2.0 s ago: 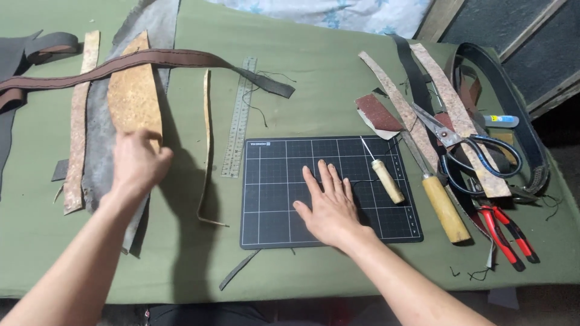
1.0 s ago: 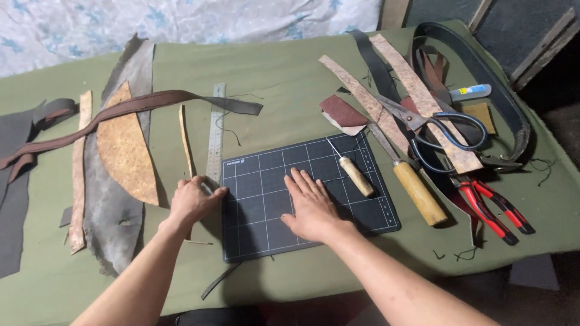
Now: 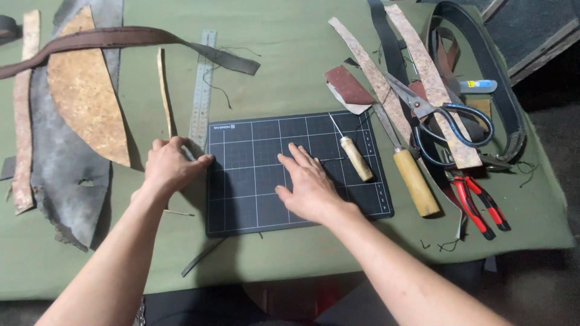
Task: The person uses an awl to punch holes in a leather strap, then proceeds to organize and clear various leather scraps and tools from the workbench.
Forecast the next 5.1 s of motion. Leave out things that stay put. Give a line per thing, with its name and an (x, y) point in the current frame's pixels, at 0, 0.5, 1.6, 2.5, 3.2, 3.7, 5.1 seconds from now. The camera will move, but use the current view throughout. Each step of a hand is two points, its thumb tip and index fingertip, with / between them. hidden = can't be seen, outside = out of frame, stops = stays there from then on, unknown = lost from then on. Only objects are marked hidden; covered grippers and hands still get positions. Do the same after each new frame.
large gray leather piece: (68, 145) (68, 145) (68, 145) (61, 102) (88, 100) (152, 115) (249, 152)
brown stitched leather strap: (95, 38) (95, 38) (95, 38) (95, 38) (95, 38) (95, 38) (86, 78)
left hand: (210, 157)/(187, 143) (129, 149)/(106, 134) (75, 152)/(55, 126) (48, 137)/(55, 143) (172, 126)/(167, 140) (246, 136)/(249, 140) (138, 108)/(145, 77)
right hand: (280, 190)/(280, 158) (281, 192)/(279, 157) (281, 194)/(278, 158) (282, 195)/(279, 158) (250, 144)/(260, 143) (231, 142)/(243, 152) (360, 173)/(340, 161)

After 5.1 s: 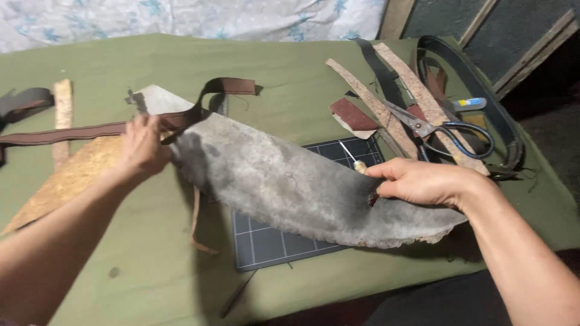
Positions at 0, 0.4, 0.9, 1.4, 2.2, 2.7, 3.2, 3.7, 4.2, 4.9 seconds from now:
large gray leather piece: (276, 181) (269, 182) (254, 191) (275, 180) (335, 98) (347, 45) (289, 59) (269, 143) (267, 130) (262, 136)
brown stitched leather strap: (122, 129) (146, 130) (107, 101) (108, 136) (100, 141) (110, 134) stops
left hand: (161, 151)/(167, 123) (175, 136)/(176, 120) (145, 107)/(128, 97) (133, 139)/(132, 133) (125, 144)/(124, 118) (250, 80)/(269, 88) (189, 4)/(195, 7) (277, 172)/(255, 141) (286, 162)/(262, 136) (233, 101)/(221, 101)
right hand: (379, 192)/(356, 183) (360, 200)/(365, 180) (333, 203)/(335, 205) (373, 186)/(375, 195) (453, 1)/(445, 1) outside (367, 96)/(364, 90) (322, 184)/(321, 177) (319, 196)/(323, 182) (326, 207)/(323, 194)

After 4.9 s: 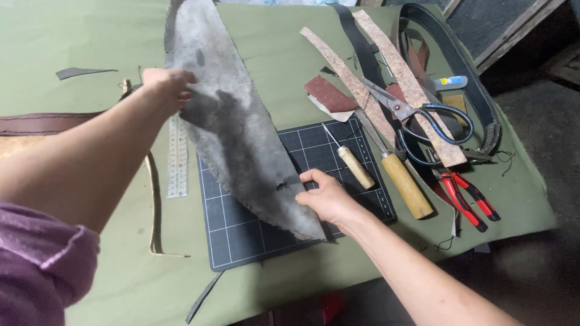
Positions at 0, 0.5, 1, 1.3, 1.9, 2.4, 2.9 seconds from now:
large gray leather piece: (231, 122) (231, 113) (231, 120) (228, 121) (229, 129) (227, 152) (224, 145)
left hand: (195, 82)/(182, 81) (170, 64)/(173, 62) (216, 96)/(190, 56) (278, 171)/(255, 127) (274, 177)/(246, 133) (268, 218)/(237, 148) (267, 215)/(238, 145)
right hand: (302, 202)/(299, 186) (297, 194)/(296, 185) (290, 195)/(296, 190) (294, 197)/(298, 188) (301, 231)/(304, 217) (299, 257)/(305, 233) (271, 236)/(277, 198)

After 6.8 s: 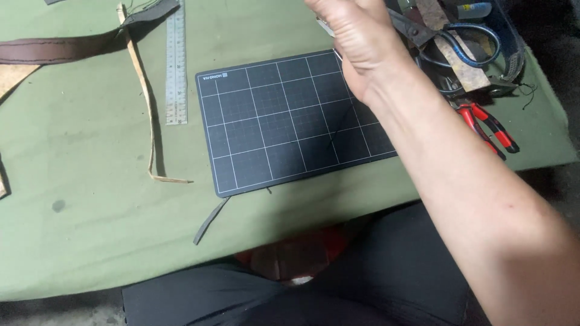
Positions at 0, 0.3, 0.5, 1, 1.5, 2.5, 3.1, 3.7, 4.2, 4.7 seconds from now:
large gray leather piece: hidden (251, 33) (259, 21) (251, 65) (261, 78) (275, 81) (271, 76) (271, 76) (268, 69) (261, 57)
right hand: outside (253, 37)/(259, 24) (262, 29)/(267, 28) (284, 136)/(282, 135) (303, 146)/(307, 130) (273, 146)/(292, 76) (261, 158)/(274, 117) (297, 158)/(297, 124) (302, 154)/(305, 145) (279, 119)/(274, 113)

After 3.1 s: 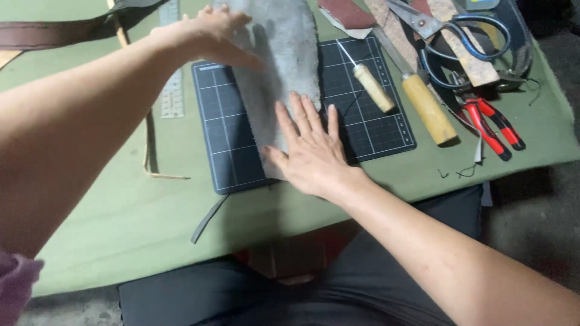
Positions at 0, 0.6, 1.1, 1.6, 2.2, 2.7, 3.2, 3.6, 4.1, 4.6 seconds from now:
large gray leather piece: (276, 59) (276, 59) (273, 51) (266, 38) (266, 23) (270, 8) (275, 1) (268, 33) (272, 54) (272, 54)
left hand: (267, 66)/(253, 14) (276, 99)/(255, 37) (276, 98)/(255, 38) (272, 92)/(252, 40) (275, 98)/(253, 37) (274, 98)/(253, 35) (283, 82)/(287, 73) (276, 95)/(274, 67) (254, 78)/(257, 40) (245, 64)/(252, 56)
right hand: (265, 144)/(279, 102) (302, 146)/(302, 110) (308, 141)/(311, 132) (286, 104)/(280, 98) (274, 93)/(276, 88) (280, 97)/(285, 101) (279, 93)/(282, 100) (274, 127)/(277, 139) (267, 169)/(280, 125) (264, 172)/(267, 123)

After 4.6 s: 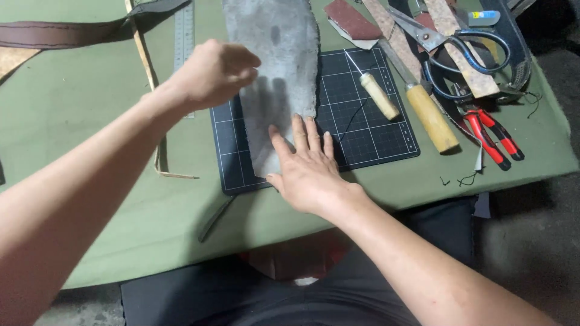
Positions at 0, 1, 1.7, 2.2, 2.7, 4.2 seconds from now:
large gray leather piece: (276, 63) (276, 69) (265, 53) (256, 26) (242, 32) (261, 73)
awl with pale wooden handle: (376, 92) (376, 92) (370, 91) (366, 89) (420, 61) (420, 69)
left hand: (254, 71)/(260, 64) (260, 98)/(240, 114) (242, 102)/(246, 103) (227, 72)/(237, 75) (226, 62)/(242, 58) (241, 111)/(244, 96)
right hand: (269, 175)/(272, 128) (293, 77)/(322, 79) (310, 58)/(316, 88) (359, 97)/(372, 91) (408, 70)/(422, 52) (349, 78)/(367, 77)

